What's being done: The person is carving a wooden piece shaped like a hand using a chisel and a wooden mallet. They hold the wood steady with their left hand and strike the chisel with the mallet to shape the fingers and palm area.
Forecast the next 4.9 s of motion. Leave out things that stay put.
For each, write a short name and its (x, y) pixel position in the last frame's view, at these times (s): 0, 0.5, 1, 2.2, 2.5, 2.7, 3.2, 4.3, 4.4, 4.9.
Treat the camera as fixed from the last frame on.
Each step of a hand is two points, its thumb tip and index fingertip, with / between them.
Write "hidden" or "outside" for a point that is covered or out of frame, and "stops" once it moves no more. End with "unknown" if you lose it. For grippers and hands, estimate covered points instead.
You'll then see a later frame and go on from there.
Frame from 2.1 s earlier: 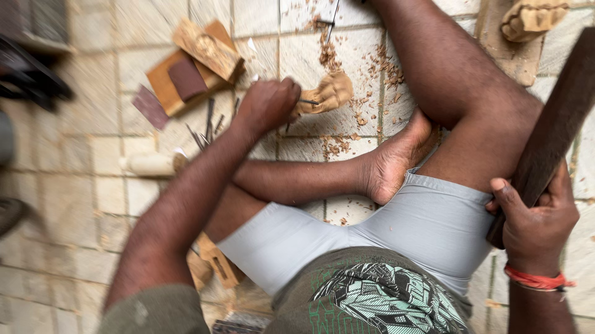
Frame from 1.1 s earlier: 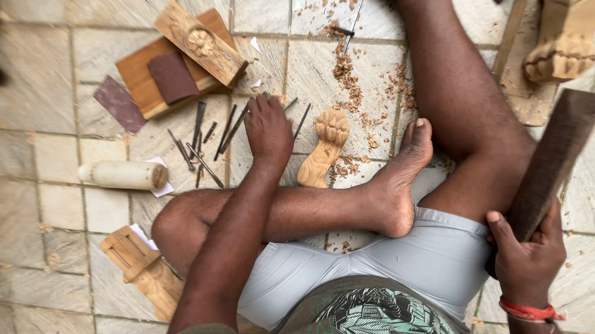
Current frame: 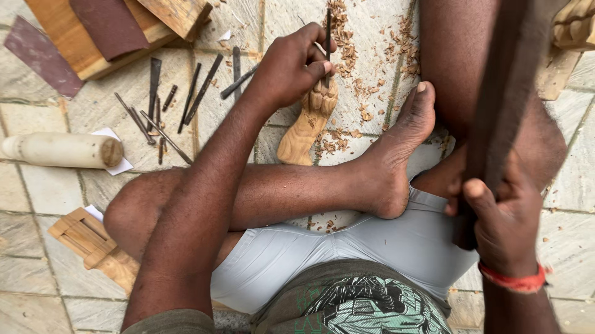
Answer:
dark wooden mallet bar: (500, 107) (425, 57) (427, 65) (396, 54) (397, 56) (414, 57) (420, 61) (418, 52) (434, 58) (416, 105)
thin dark steel chisel: (328, 46) (350, 49) (349, 52) (345, 55) (347, 55) (347, 55) (322, 61) (310, 77) (307, 92) (294, 93)
left hand: (332, 63)/(330, 48) (332, 69)/(334, 53) (326, 69)/(332, 53) (326, 74)/(331, 46) (324, 71)/(332, 50) (329, 76)/(332, 56) (319, 71)/(312, 45) (315, 85)/(310, 76) (311, 100)/(310, 94) (305, 96)/(300, 93)
right hand: (470, 179)/(473, 147) (415, 93)/(431, 52) (414, 87)/(445, 20) (407, 91)/(414, 33) (408, 91)/(417, 35) (404, 97)/(417, 34) (401, 86)/(424, 20) (411, 78)/(416, 32) (417, 85)/(424, 30) (405, 113)/(417, 66)

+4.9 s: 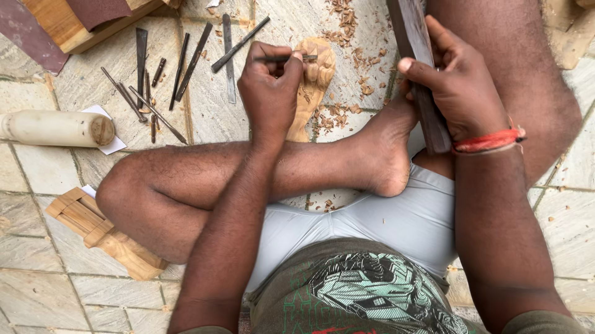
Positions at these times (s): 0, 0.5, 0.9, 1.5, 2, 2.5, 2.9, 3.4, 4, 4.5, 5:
dark wooden mallet bar: (416, 60) (416, 57) (417, 57) (458, 32) (447, 34) (448, 41) (449, 44) (460, 61) (408, 61) (420, 65) (409, 16)
thin dark steel chisel: (286, 58) (306, 65) (337, 33) (332, 46) (333, 46) (334, 29) (335, 33) (342, 29) hidden hidden (254, 102)
left hand: (297, 56)/(291, 52) (321, 70)/(315, 63) (345, 40)/(346, 22) (337, 31)/(339, 24) (340, 38)/(342, 30) (338, 31)/(340, 25) (338, 34)/(341, 24) (338, 39)/(342, 34) (334, 56)/(331, 43) (244, 58)/(236, 48) (224, 60)/(223, 58)
right hand: (403, 68)/(417, 17) (400, 67)/(423, 15) (405, 70)/(402, 31) (426, 48)/(444, 33) (426, 54)/(441, 36) (430, 72)/(444, 24) (424, 71)/(445, 31) (437, 92)/(482, 16) (412, 115)/(458, 60) (414, 101)/(435, 47) (397, 51)/(431, 4)

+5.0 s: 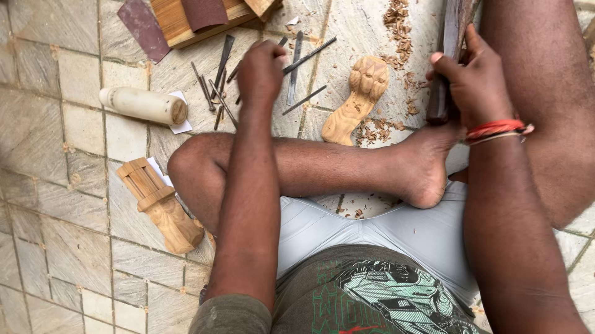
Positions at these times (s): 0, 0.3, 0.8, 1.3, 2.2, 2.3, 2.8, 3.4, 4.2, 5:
dark wooden mallet bar: (451, 37) (439, 35) (441, 30) stops
small carved wooden paw: (358, 100) (358, 100) (358, 100) (358, 100) (351, 98) (350, 99) (337, 98) (340, 91) (343, 79) (342, 81)
dark steel chisel with flared tip: (307, 57) (305, 50) (267, 40) (261, 63) stops
flat wide steel chisel: (295, 68) (295, 68) (295, 51) (317, 35) (409, 85) (409, 85) (396, 52) (390, 63) (379, 82) (379, 79)
left hand: (284, 59)/(284, 57) (295, 69)/(281, 68) (284, 68)/(273, 71) (309, 62)/(301, 44) (353, 127)/(327, 105) (349, 132)/(329, 118) (353, 134)/(323, 135) (355, 125)/(327, 120) (378, 89)/(321, 62) (375, 85)/(320, 70)
right hand: (436, 63)/(472, 28) (409, 71)/(458, 26) (412, 65)/(456, 25) (430, 53)/(441, 31) (433, 108)/(427, 93) (429, 100)/(426, 83) (399, 85)/(403, 79) (399, 53)/(404, 48) (380, 90)/(382, 73) (381, 85)/(382, 72)

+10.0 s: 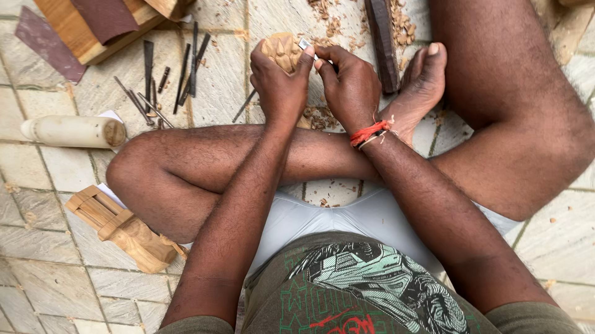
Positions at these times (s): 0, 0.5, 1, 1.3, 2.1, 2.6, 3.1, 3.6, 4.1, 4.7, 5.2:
small carved wooden paw: (283, 57) (284, 57) (282, 53) (282, 54) (294, 71) stops
flat wide steel chisel: (313, 54) (313, 54) (306, 46) (301, 41) (314, 54) (313, 57) (295, 42) (316, 93) (270, 49) (284, 13) (297, 29)
left hand: (311, 57)/(261, 47) (313, 55)/(260, 44) (307, 52)/(260, 45) (304, 49)/(262, 49) (271, 53)/(264, 41) (256, 60)/(246, 48) (234, 70)/(227, 51) (310, 102)/(317, 87) (283, 58)/(290, 54) (282, 34)/(281, 23) (287, 36)/(290, 29)
right hand: (319, 64)/(319, 52) (322, 68)/(320, 55) (321, 60)/(315, 48) (315, 55)/(309, 41) (323, 65)/(322, 51) (333, 67)/(330, 58) (322, 44)/(313, 35) (327, 102)/(336, 97) (369, 27)/outside (378, 27)/(382, 6) (376, 29)/(382, 7)

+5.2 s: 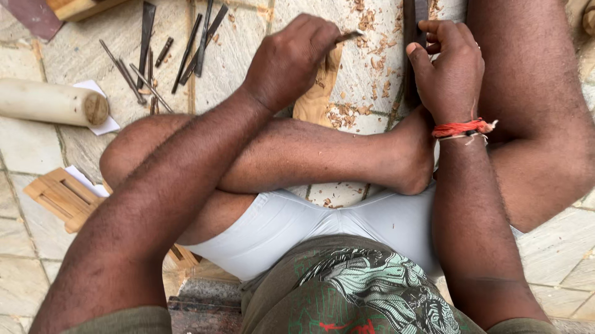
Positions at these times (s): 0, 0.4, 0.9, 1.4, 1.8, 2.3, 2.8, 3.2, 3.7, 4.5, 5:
dark wooden mallet bar: (416, 26) (416, 26) (416, 26) (416, 26) (416, 26) (416, 26) (416, 26) (416, 26) (422, 19) (439, 34) (429, 34)
thin dark steel chisel: (267, 104) (267, 104) (267, 104) (267, 104) (267, 104) (267, 104) (267, 104) (268, 90) (316, 21) (308, 15) (310, 10)
flat wide steel chisel: (346, 37) (330, 25) (312, 29) (307, 25) (296, 23) (248, 45) (256, 48) (237, 104) hidden hidden hidden
left hand: (322, 39)/(331, 34) (332, 38)/(326, 12) (315, 24)/(306, 22) (304, 14)/(302, 19) (304, 18)/(301, 13) (253, 55)/(251, 51) (273, 103)/(260, 90) (275, 65)/(268, 65) (309, 0)/outside (315, 14)/(315, 7) (314, 12)/(311, 9)
right hand: (413, 51)/(425, 31) (409, 55)/(426, 22) (408, 53)/(427, 20) (406, 55)/(427, 18) (399, 62)/(434, 7) (399, 63)/(437, 7) (399, 66)/(440, 10) (400, 65)/(441, 8) (410, 52)/outside (423, 46)/(430, 30) (419, 49)/(423, 37)

